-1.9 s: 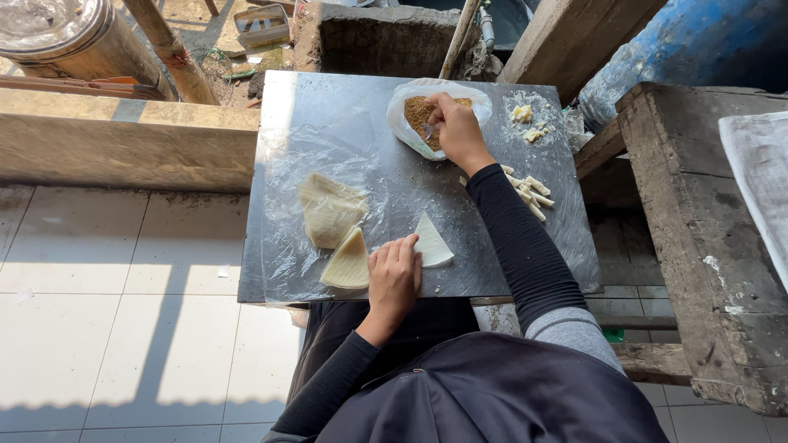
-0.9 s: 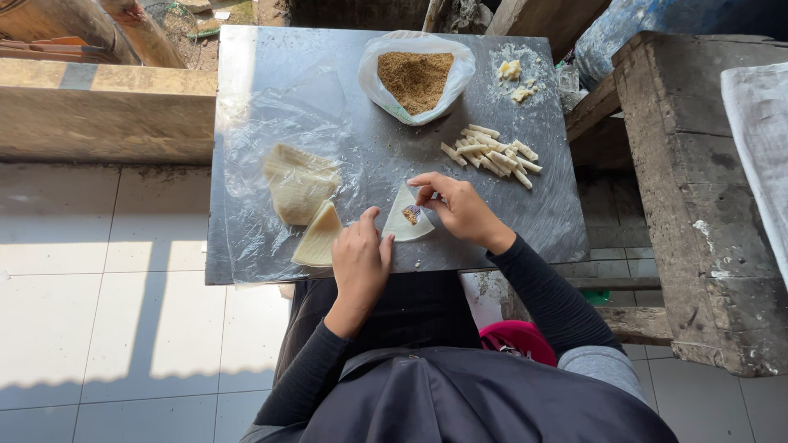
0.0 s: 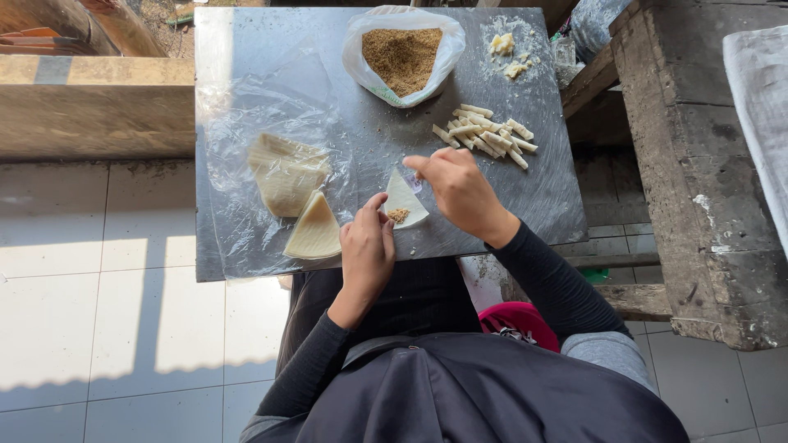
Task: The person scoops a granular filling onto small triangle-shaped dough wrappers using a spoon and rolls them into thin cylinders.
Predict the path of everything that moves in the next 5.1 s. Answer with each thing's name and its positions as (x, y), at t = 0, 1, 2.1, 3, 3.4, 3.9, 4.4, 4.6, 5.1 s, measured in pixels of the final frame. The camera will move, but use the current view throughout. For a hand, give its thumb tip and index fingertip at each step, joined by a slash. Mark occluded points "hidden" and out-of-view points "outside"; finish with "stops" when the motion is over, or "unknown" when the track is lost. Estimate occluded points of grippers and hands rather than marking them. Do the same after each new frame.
small plastic scoop: (417, 180) (418, 78) stops
triangular dough wrapper: (403, 204) (409, 206) (404, 194) (405, 188) (404, 189) (404, 185) (402, 181) (397, 180) (400, 186)
left hand: (388, 223)/(383, 196) (398, 221)/(396, 199) (401, 220)/(401, 198) (399, 202)/(399, 178) (403, 202)/(392, 182) (393, 197)/(399, 179) (393, 191)/(396, 176) (393, 188)/(389, 170) (397, 192)/(392, 180)
right hand: (424, 178)/(408, 159) (447, 127)/(460, 93) (410, 222)/(413, 189) (411, 202)/(409, 163) (410, 199)/(415, 168) (410, 197)/(411, 165) (406, 192)/(406, 161) (403, 186)/(408, 154) (404, 189)/(408, 161)

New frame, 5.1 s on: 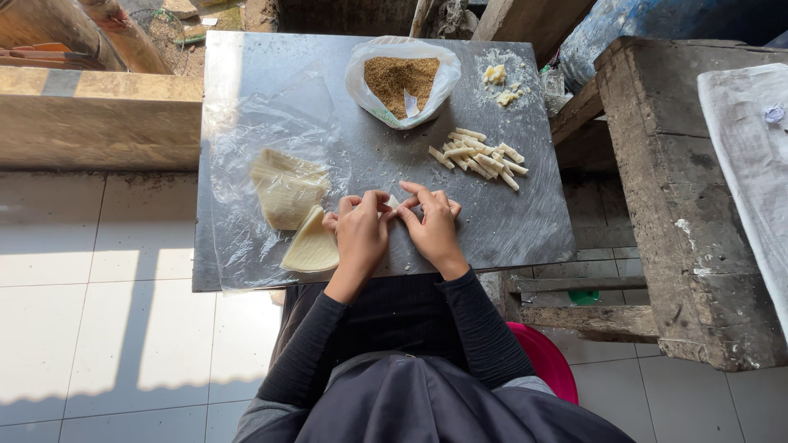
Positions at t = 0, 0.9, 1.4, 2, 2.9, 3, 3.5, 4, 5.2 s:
triangular dough wrapper: (393, 206) (397, 212) (393, 211) (394, 195) (493, 192) stops
triangular dough wrapper: hidden hidden hidden hidden hidden hidden hidden (329, 239) (397, 206)
left hand: (389, 212)/(385, 200) (384, 215)/(387, 194) (389, 214)/(380, 192) (387, 181)/(357, 148) (339, 261)/(335, 234) (337, 258)/(333, 234) (329, 254)/(316, 230) (339, 256)/(331, 226) (418, 230)/(417, 202)
right hand: (397, 209)/(401, 183) (423, 203)/(399, 199) (401, 210)/(411, 180) (402, 181)/(413, 150) (502, 195)/(517, 169) (500, 196)/(516, 170) (499, 204)/(514, 175) (505, 211)/(521, 185) (470, 223)/(465, 193)

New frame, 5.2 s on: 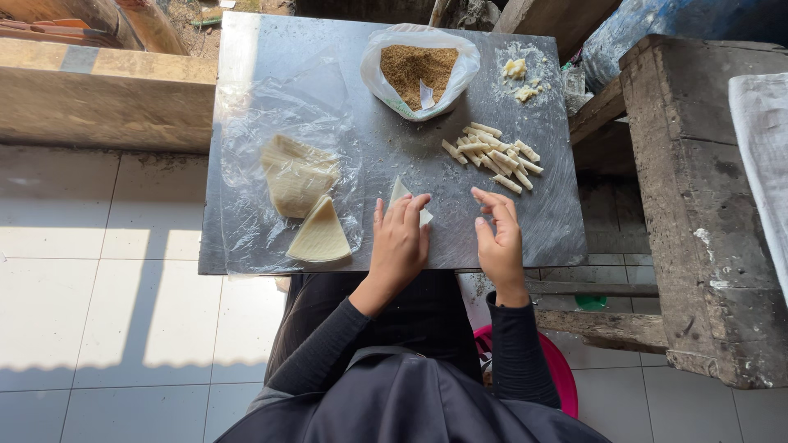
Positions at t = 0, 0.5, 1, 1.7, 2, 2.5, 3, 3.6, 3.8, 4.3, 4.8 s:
small plastic scoop: (426, 95) (426, 95) (426, 95) (426, 95) (426, 95) (422, 95) (426, 77) (424, 101) (430, 98) (421, 168) (397, 218)
left hand: (425, 226)/(425, 198) (413, 226)/(416, 207) (401, 234)/(400, 216) (400, 231)/(398, 214) (399, 230)/(397, 215) (393, 225)/(381, 202) (394, 226)/(380, 200) (393, 226)/(379, 201) (394, 225)/(379, 201) (386, 226)/(373, 197) (389, 226)/(372, 196)
right hand: (478, 221)/(475, 190) (438, 210)/(426, 183) (425, 204)/(398, 184) (417, 202)/(403, 188) (415, 195)/(404, 180) (427, 103)/(436, 75) (450, 76)/(443, 38) (439, 91)/(429, 59) (447, 90)/(445, 57) (441, 161)/(444, 131) (407, 210)/(386, 193)

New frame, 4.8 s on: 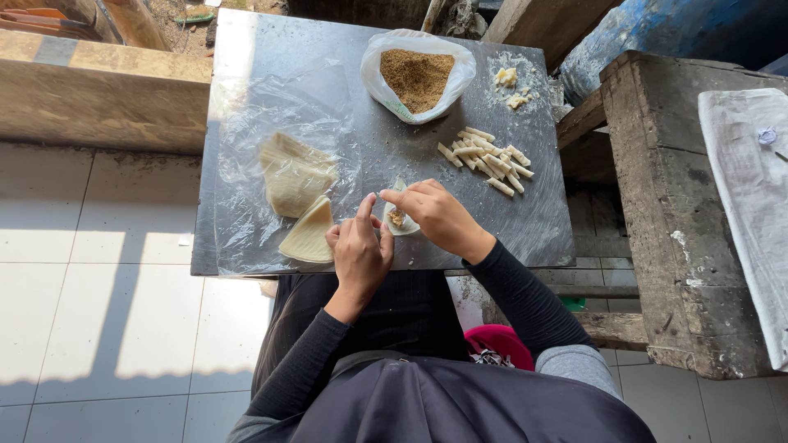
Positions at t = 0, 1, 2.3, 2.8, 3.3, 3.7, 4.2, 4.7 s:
small plastic scoop: (396, 215) (421, 92) (416, 79) stops
left hand: (385, 226)/(369, 195) (388, 227)/(376, 194) (395, 220)/(384, 189) (390, 238)/(396, 199) (392, 224)/(390, 194) (389, 215)/(380, 183) (396, 228)/(395, 200) (398, 223)/(378, 192)
right hand: (404, 209)/(384, 192) (443, 88)/(437, 61) (409, 226)/(414, 204) (407, 229)/(410, 197) (401, 223)/(403, 197) (400, 215)/(407, 183) (403, 229)/(407, 196) (399, 222)/(410, 191)

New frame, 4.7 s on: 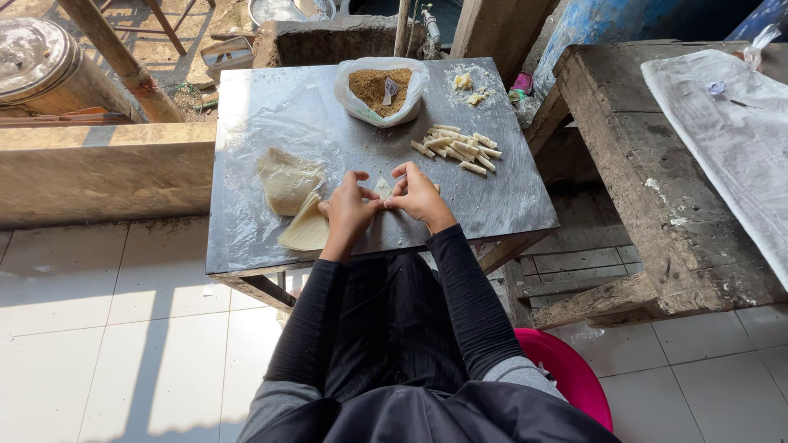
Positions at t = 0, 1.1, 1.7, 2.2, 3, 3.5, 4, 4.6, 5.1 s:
triangular dough wrapper: (383, 192) (381, 190) (380, 191) (381, 199) (382, 187) (387, 188) (392, 203) (394, 229) (482, 139)
left hand: (385, 201)/(364, 177) (376, 199)/(375, 182) (375, 199)/(372, 182) (373, 204)/(369, 183) (367, 170)/(357, 149) (382, 195)/(368, 176) (384, 218)/(369, 194) (389, 236)/(371, 205) (308, 229)/(284, 211)
right hand: (387, 204)/(395, 176) (388, 200)/(385, 175) (387, 199)/(384, 179) (386, 200)/(387, 180) (382, 162)/(390, 142) (408, 221)/(400, 188) (404, 230)/(391, 211) (401, 229)/(390, 213) (492, 141)/(496, 125)

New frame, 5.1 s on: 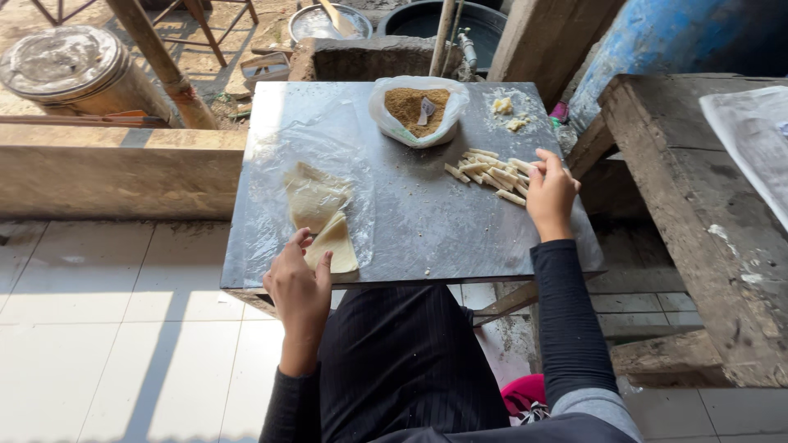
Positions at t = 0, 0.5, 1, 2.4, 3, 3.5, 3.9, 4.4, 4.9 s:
small plastic scoop: (426, 111) (426, 111) (426, 111) (426, 111) (426, 111) (422, 118) (419, 113) (420, 121) (424, 128)
triangular dough wrapper: hidden (330, 247) (403, 238) (418, 225) stops
left hand: (329, 252)/(305, 230) (322, 245)/(309, 224) (383, 229)/(375, 205) (409, 239)/(400, 216) (407, 243)/(399, 221) (402, 247)/(392, 223) stops
right hand: (534, 169)/(538, 152) (526, 175)/(532, 154) (536, 144)/(519, 120) (441, 205)/(413, 194) (447, 176)/(426, 157) (423, 125)/(425, 111) (429, 120)/(424, 100) (432, 126)/(419, 102) (429, 135)/(430, 106)

